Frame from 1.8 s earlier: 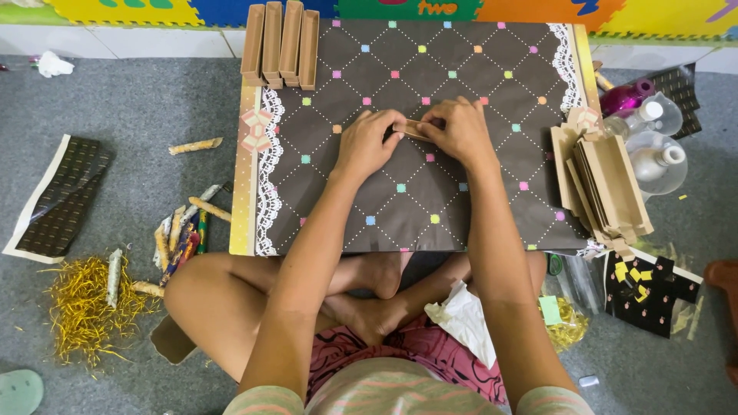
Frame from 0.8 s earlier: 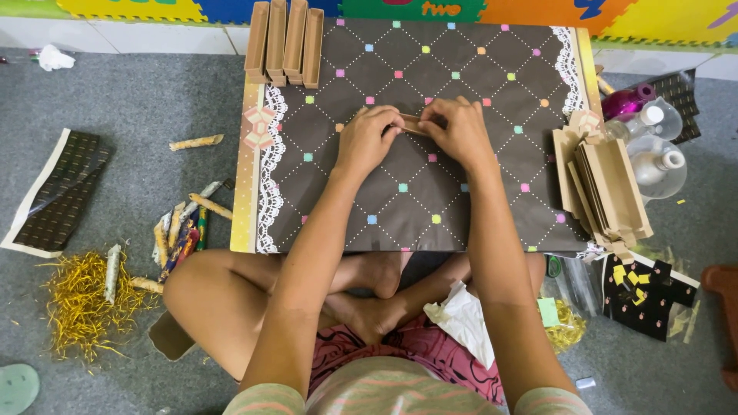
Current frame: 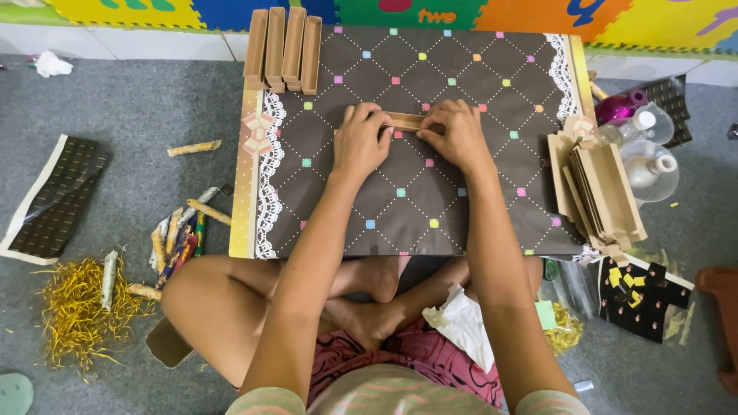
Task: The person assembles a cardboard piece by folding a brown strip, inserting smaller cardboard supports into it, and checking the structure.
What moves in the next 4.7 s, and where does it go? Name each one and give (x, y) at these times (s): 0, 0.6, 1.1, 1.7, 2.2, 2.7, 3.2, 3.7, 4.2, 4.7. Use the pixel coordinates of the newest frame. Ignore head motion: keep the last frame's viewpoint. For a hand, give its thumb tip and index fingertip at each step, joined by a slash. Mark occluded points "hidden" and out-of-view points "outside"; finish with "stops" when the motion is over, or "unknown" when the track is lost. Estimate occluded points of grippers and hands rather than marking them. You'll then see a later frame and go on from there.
narrow brown cardboard tray: (406, 121) (411, 124) (407, 124) (398, 100) (422, 108) (415, 124) (413, 129) (414, 125) (417, 128) (411, 119)
left hand: (391, 133)/(387, 128) (395, 135)/(394, 131) (391, 131)/(395, 128) (404, 139)/(403, 131) (406, 148)/(404, 139) (391, 143)/(399, 134) (394, 137)/(397, 137) (397, 136)/(397, 132) (395, 136)/(398, 132) (377, 131)/(373, 99)
right hand: (418, 137)/(424, 131) (424, 138)/(430, 133) (422, 144)/(425, 135) (416, 141)/(414, 132) (429, 118)/(421, 108) (424, 136)/(423, 129) (419, 140)/(422, 137) (430, 139)/(435, 132) (435, 142)/(439, 130) (447, 133)/(450, 121)

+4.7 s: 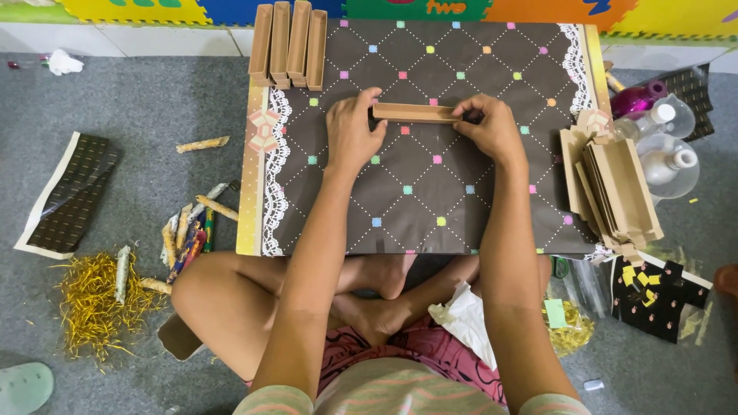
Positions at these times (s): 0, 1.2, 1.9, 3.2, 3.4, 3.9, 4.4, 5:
narrow brown cardboard tray: (416, 113) (424, 124) (419, 128) (411, 123) (403, 120) (399, 118) (403, 115) (416, 150)
left hand: (382, 125)/(377, 93) (388, 130)/(390, 107) (400, 140)/(403, 129) (407, 134)/(407, 112) (402, 131)/(405, 113) (400, 128)/(401, 109) (397, 124)/(392, 110) (414, 141)/(411, 118)
right hand: (453, 127)/(456, 114) (444, 127)/(446, 121) (433, 129)/(435, 124) (423, 138)/(425, 119) (428, 138)/(432, 113) (444, 120)/(440, 109) (431, 129)/(427, 111) (434, 124)/(427, 115)

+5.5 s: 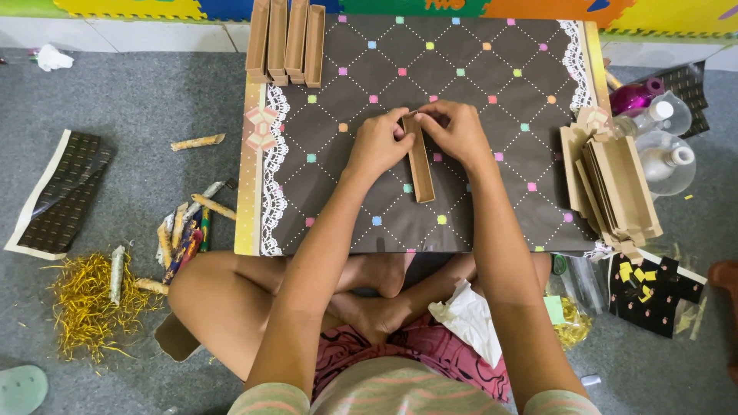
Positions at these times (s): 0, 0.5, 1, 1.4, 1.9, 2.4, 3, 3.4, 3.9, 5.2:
narrow brown cardboard tray: (419, 158) (434, 154) (444, 136) (447, 129) (436, 121) (420, 123) (416, 123) (407, 121) stops
left hand: (413, 139)/(409, 114) (404, 134)/(414, 112) (405, 132)/(411, 112) (404, 133)/(409, 109) (404, 130)/(406, 128) stops
right hand: (418, 120)/(417, 114) (414, 122)/(412, 116) (411, 137)/(414, 118) (412, 136)/(416, 123) (414, 135)/(418, 130) (421, 136)/(429, 131) (421, 136)/(426, 130) (425, 135)/(431, 127) (435, 133)/(441, 112) (424, 133)/(435, 123)

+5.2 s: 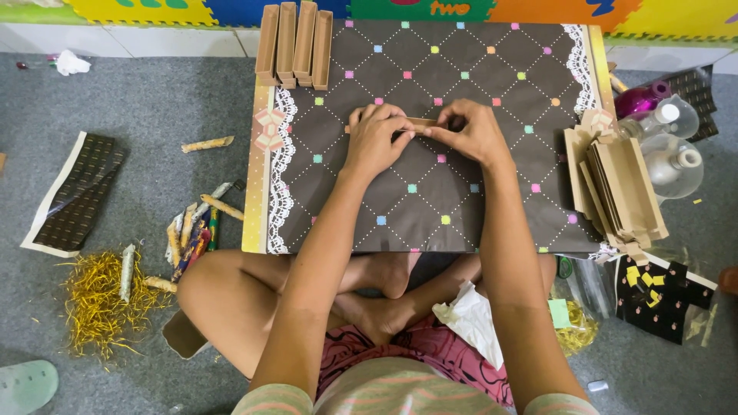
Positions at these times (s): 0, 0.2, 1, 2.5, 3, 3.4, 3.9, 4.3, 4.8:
narrow brown cardboard tray: (406, 124) (404, 124) (422, 110) (426, 103) (421, 101) (422, 94) (419, 97) (422, 98) (423, 105)
left hand: (409, 136)/(410, 133) (409, 136)/(409, 132) (378, 119)/(376, 91) (379, 115)/(380, 84) (378, 113)/(385, 102) (377, 103)/(369, 88) (376, 98)/(378, 85) (382, 100)/(383, 94) (401, 120)/(400, 118)
right hand: (426, 135)/(438, 125) (424, 143)/(433, 116) (443, 124)/(445, 106) (457, 113)/(470, 81) (455, 111)/(470, 92) (452, 103)/(474, 92) (449, 104)/(464, 94) (451, 103)/(462, 94) (445, 107)/(452, 98)

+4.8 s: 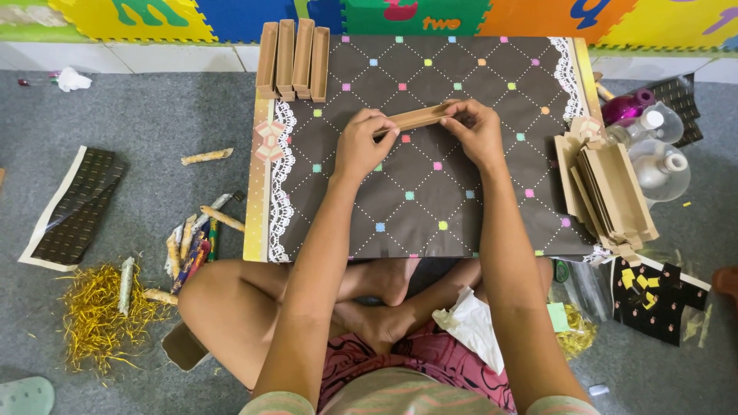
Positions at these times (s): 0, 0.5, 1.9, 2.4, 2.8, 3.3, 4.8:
narrow brown cardboard tray: (416, 118) (407, 127) (404, 136) (410, 153) (416, 157) (424, 158) (421, 131)
left hand: (395, 133)/(394, 130) (399, 138)/(397, 136) (406, 151)/(401, 147) (403, 148)/(410, 133) (405, 144)/(410, 139) (411, 153)/(406, 120) (381, 140)/(383, 111)
right hand: (437, 119)/(444, 111) (428, 132)/(430, 124) (421, 136)/(421, 123) (422, 139)/(414, 121) (423, 138)/(415, 118) (421, 136)/(411, 120) (423, 146)/(424, 124)

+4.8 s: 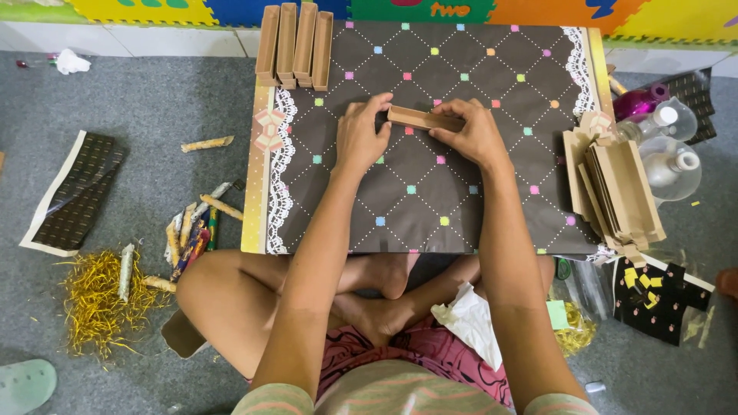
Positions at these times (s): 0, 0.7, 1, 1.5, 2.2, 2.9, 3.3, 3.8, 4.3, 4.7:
narrow brown cardboard tray: (429, 120) (415, 109) (416, 105) (416, 104) (422, 94) (428, 93) (431, 98) (434, 95) (426, 99) (433, 110)
left hand: (387, 128)/(390, 98) (374, 120)/(376, 97) (375, 117)/(378, 94) (373, 117)/(378, 95) (364, 102)/(380, 101) (386, 109)/(380, 87) (390, 110)/(387, 92) (391, 107)/(384, 82) (386, 102)/(384, 87) (392, 117)/(391, 120)
right hand: (431, 136)/(433, 113) (453, 122)/(456, 97) (455, 116)/(458, 95) (457, 112)/(462, 94) (470, 93)/(468, 86) (466, 100)/(468, 84) (473, 98)/(471, 96) (476, 95)/(484, 75) (469, 96)/(472, 89) (478, 96)/(476, 96)

